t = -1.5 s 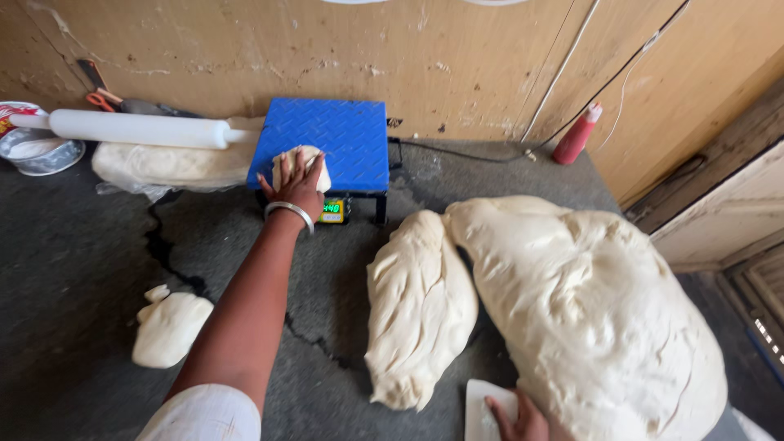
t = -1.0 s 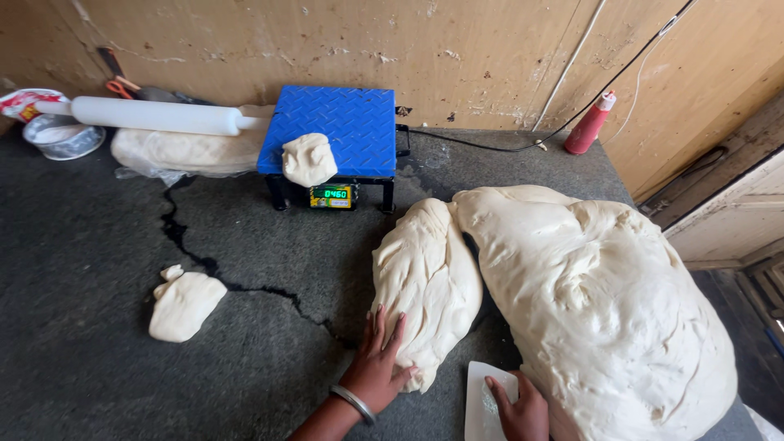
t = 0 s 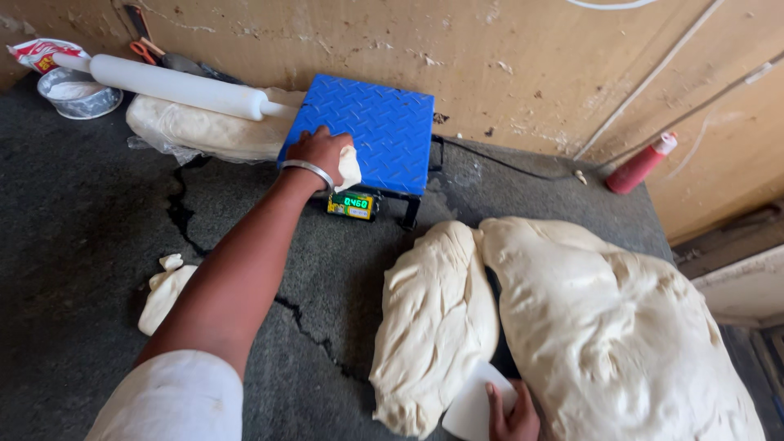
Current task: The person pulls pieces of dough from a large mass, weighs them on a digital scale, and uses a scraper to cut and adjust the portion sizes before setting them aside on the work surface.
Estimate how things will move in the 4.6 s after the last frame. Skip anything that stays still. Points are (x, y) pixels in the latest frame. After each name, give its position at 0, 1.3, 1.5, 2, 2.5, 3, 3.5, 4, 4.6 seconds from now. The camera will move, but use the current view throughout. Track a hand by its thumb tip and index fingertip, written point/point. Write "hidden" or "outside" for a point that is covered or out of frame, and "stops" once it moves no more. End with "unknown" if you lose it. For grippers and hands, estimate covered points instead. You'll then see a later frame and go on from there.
white plastic dough scraper: (475, 404) (494, 388) (488, 389) (484, 405) outside (376, 352) (399, 355) (429, 359) (398, 360)
folded dough portion: (339, 165) (111, 197) stops
flattened dough portion: (164, 298) (161, 257) (125, 257) outside (9, 280) (22, 293) (39, 309) stops
elongated dough mass: (434, 323) (434, 323) (434, 323) (434, 323) (444, 324) (445, 320) (456, 322) (454, 356) (454, 356)
left hand: (337, 180)/(350, 147) (182, 271)/(188, 239) (125, 248)/(141, 229) (55, 269)/outside (421, 400)/(398, 337) (403, 408)/(391, 378) (401, 402)/(392, 377) outside outside
right hand: (491, 388)/(503, 383) (501, 368)/(515, 368) (502, 368)/(516, 368) (496, 386)/(509, 385) (510, 430)/(521, 436) (381, 358)/(384, 350) (370, 328)/(378, 327) (421, 326)/(431, 315) (391, 367)/(397, 361)

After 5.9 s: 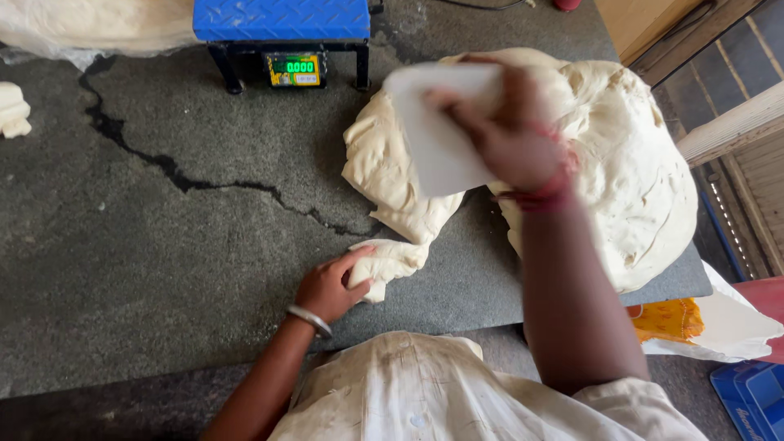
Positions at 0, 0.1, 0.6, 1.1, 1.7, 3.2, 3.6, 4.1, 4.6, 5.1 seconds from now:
white plastic dough scraper: (443, 129) (473, 123) (452, 238) (481, 265) (480, 264) (419, 204) (479, 230) (473, 260) (469, 265) (477, 269)
lumpy dough portion: (385, 266) (386, 265) (364, 278) outside outside stops
small dough scrap: hidden hidden hidden hidden hidden (411, 276) (368, 284) (290, 22) hidden hidden
left hand: (370, 284)/(368, 246) (372, 280)/(367, 249) (350, 278)/(343, 266) outside (410, 273)/(408, 236) (391, 292)/(395, 280) (352, 269)/(355, 270) outside (357, 45)/outside (430, 289)/(436, 257)
right hand: (445, 106)/(453, 86) (464, 123)/(472, 104) (456, 215)/(468, 204) (479, 249)/(491, 242) (476, 244)/(486, 245) (427, 222)/(418, 210) (480, 206)/(485, 195) (472, 243)/(476, 235) (469, 252)/(481, 248) (475, 248)/(483, 244)

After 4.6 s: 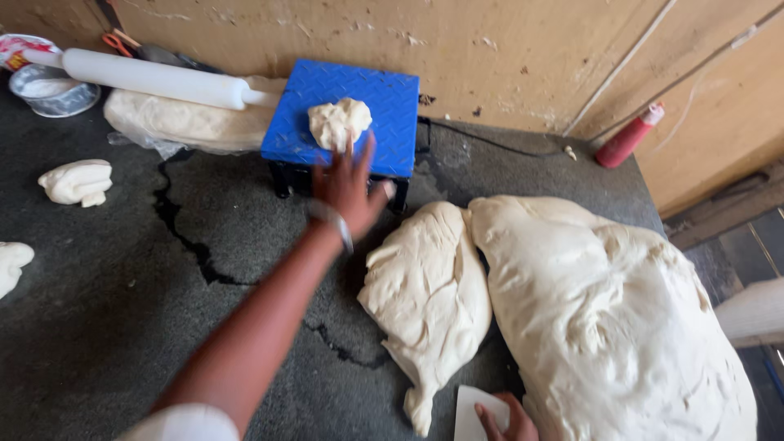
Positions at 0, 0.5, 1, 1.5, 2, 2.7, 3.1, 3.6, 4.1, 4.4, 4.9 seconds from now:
white plastic dough scraper: (478, 415) (481, 432) outside (398, 372) (469, 416) (464, 401) (467, 411) (466, 415) (463, 397) (459, 387) (460, 398)
small dough scrap: hidden hidden (415, 411) (406, 420) (372, 329) (362, 136) (362, 136) (362, 136) (362, 136) hidden hidden
left hand: (391, 192)/(370, 137) outside/(435, 411) (411, 431)/(399, 426) outside/(390, 434) (367, 321)/(371, 299) (415, 381)/(410, 320) (406, 390)/(406, 328) (397, 365)/(399, 336) (385, 282)/(386, 267) (355, 152)/(351, 142) (345, 177)/(350, 169)
right hand: (480, 400)/(493, 397) (482, 406)/(492, 401) (485, 420)/(495, 413) (412, 389)/(409, 367) (470, 392)/(477, 374) (464, 379)/(473, 371) (466, 385)/(477, 377) (465, 390)/(476, 380) (462, 378)/(474, 368) stops

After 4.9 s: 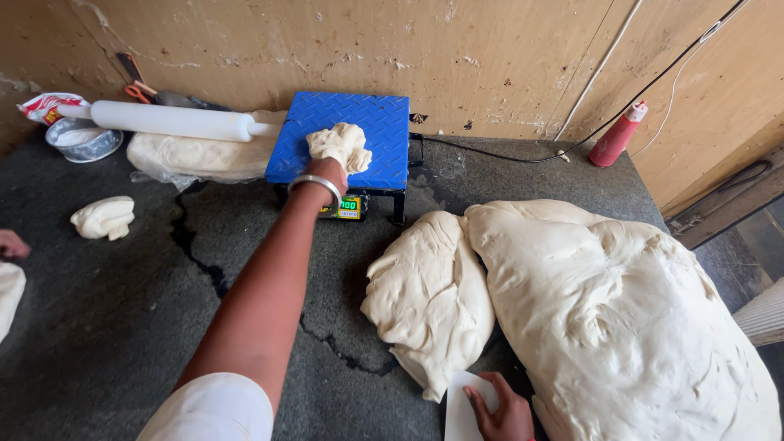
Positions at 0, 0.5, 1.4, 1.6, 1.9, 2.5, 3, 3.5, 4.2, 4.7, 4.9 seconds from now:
white plastic dough scraper: (467, 407) (471, 421) (476, 420) (474, 421) (475, 425) (476, 424) (473, 424) (474, 422) (471, 422) (469, 410) (465, 401)
left hand: (344, 197)/(349, 189) (417, 304)/(406, 286) (410, 314)/(395, 305) (410, 308)/(396, 301) (405, 325)/(394, 304) (444, 341)/(424, 321) (442, 367)/(430, 317) (436, 363)/(429, 324) (426, 352)/(422, 335) (404, 307)/(416, 307) (374, 153)/(366, 138)
right hand: (467, 387)/(477, 375) (470, 394)/(483, 385) (474, 393)/(486, 385) (472, 395)/(484, 386) (472, 395)/(485, 387) (475, 396)/(487, 388) (471, 394)/(484, 387) (472, 393)/(484, 386) (469, 394)/(482, 386) (470, 389)/(483, 379) (465, 389)/(478, 380)

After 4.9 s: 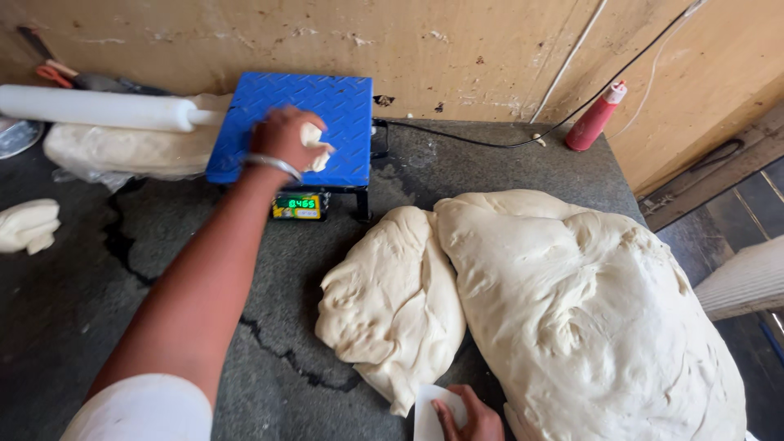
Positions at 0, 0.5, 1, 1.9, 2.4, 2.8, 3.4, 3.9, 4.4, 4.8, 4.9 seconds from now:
white plastic dough scraper: (436, 414) (435, 416) (436, 435) outside (441, 438) (443, 439) (438, 440) stops
lumpy dough portion: (306, 143) (288, 252) (266, 376) (298, 414) outside outside (330, 432) outside (322, 438) outside outside
left hand: (329, 152)/(320, 134) (296, 266)/(291, 265) outside (315, 414)/(299, 374) (299, 399)/(315, 397) outside outside/(338, 414) outside/(349, 391) outside/(338, 404) outside/(344, 435) outside

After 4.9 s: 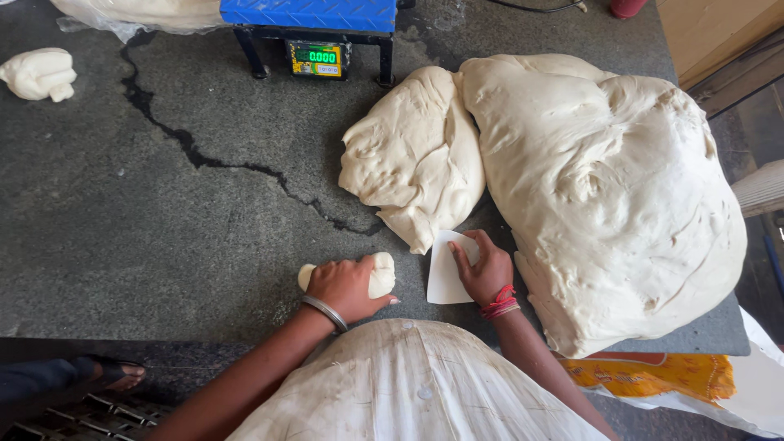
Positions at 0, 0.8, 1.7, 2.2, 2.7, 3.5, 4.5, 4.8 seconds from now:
lumpy dough portion: (353, 276) (327, 266) (300, 203) (349, 236) (342, 205) (345, 249) (51, 91) (74, 120)
left hand: (393, 301)/(369, 272) (314, 253)/(290, 240) (292, 193)/(287, 198) (375, 252)/(350, 239) (369, 219)/(336, 176) (360, 223)/(341, 226) (140, 130)/(136, 138) (367, 189)/(341, 165)

